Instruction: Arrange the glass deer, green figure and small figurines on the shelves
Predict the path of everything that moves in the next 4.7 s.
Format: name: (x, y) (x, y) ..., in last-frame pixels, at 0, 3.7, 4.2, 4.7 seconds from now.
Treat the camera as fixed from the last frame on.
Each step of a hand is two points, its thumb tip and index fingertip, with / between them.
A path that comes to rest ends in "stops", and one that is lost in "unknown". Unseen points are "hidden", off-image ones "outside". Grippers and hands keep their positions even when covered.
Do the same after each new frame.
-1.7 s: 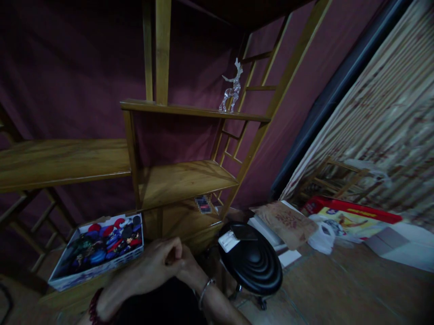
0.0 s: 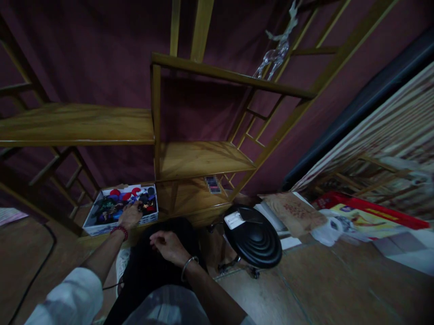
right hand: (156, 241)/(148, 240) (153, 247)/(144, 243) (153, 218)/(147, 214) (148, 213)/(147, 208)

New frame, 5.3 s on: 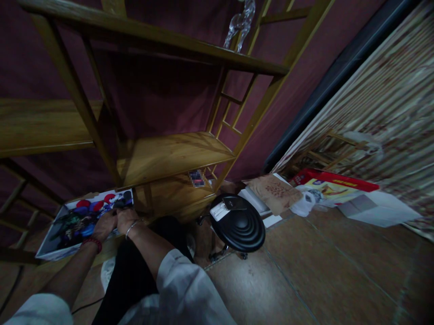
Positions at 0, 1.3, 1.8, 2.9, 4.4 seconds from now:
dark green figure: (71, 223) (71, 223) (71, 223) (74, 224) (104, 209)

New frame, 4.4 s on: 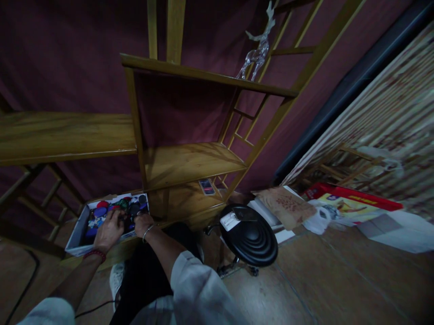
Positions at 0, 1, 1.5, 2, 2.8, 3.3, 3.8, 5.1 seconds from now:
left hand: (120, 219)/(124, 213) (124, 218)/(125, 215) (123, 217)/(126, 215) (123, 216)/(122, 210) (120, 212)/(119, 206) (118, 220)/(119, 211) (117, 222)/(115, 212) (127, 216)/(126, 215)
right hand: (137, 227)/(137, 226) (137, 225)/(137, 225) (136, 226)/(137, 226) (137, 227)/(137, 225) (135, 216)/(131, 216) unknown

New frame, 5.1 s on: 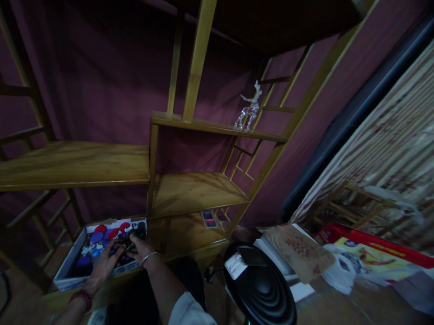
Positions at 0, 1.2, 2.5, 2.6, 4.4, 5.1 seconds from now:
right hand: (131, 236)/(133, 234) (129, 238)/(134, 234) (127, 251)/(128, 239) (128, 251)/(128, 239) (125, 258)/(133, 240) (125, 257)/(133, 239)

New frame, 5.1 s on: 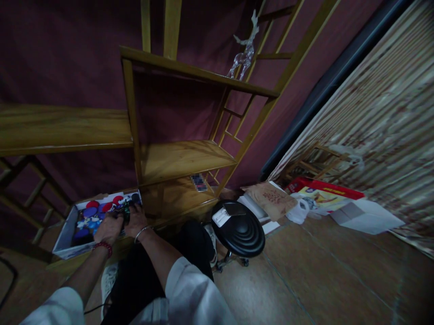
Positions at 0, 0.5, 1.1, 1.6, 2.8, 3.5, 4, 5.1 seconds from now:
left hand: (122, 214)/(119, 217) (123, 213)/(118, 216) (123, 214)/(121, 217) (122, 212)/(113, 214) (112, 207)/(108, 204) (105, 202)/(106, 208) unknown
right hand: (125, 223)/(129, 208) (125, 224)/(129, 208) (125, 223)/(129, 208) (125, 222)/(130, 207) (123, 206)/(125, 198) (119, 208)/(124, 196) (126, 208)/(134, 196) (132, 209)/(135, 198)

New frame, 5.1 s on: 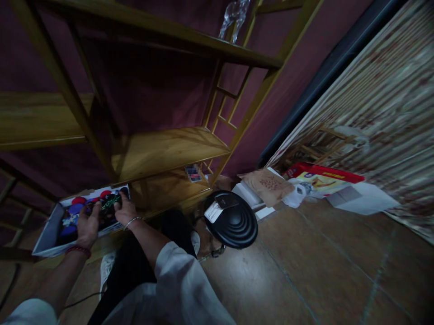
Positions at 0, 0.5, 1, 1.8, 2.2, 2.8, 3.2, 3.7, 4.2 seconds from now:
dark green figure: (108, 206) (107, 206) (105, 205) (100, 208) (95, 215) (93, 224) (97, 234) (125, 230) (151, 216)
left hand: (101, 202)/(97, 203) (101, 203)/(91, 205) (104, 206)/(92, 202) (96, 210)/(93, 212) (93, 219)/(89, 219) (74, 241)/(74, 234) (80, 244)/(61, 235) (111, 236)/(110, 220) (125, 223)/(136, 209)
right hand: (114, 205)/(117, 194) (115, 207)/(117, 195) (110, 203)/(117, 192) (100, 207)/(111, 195) (96, 214)/(107, 197) (97, 221)/(105, 203) (109, 229)/(112, 210) (133, 222)/(137, 201) (154, 208)/(157, 183)

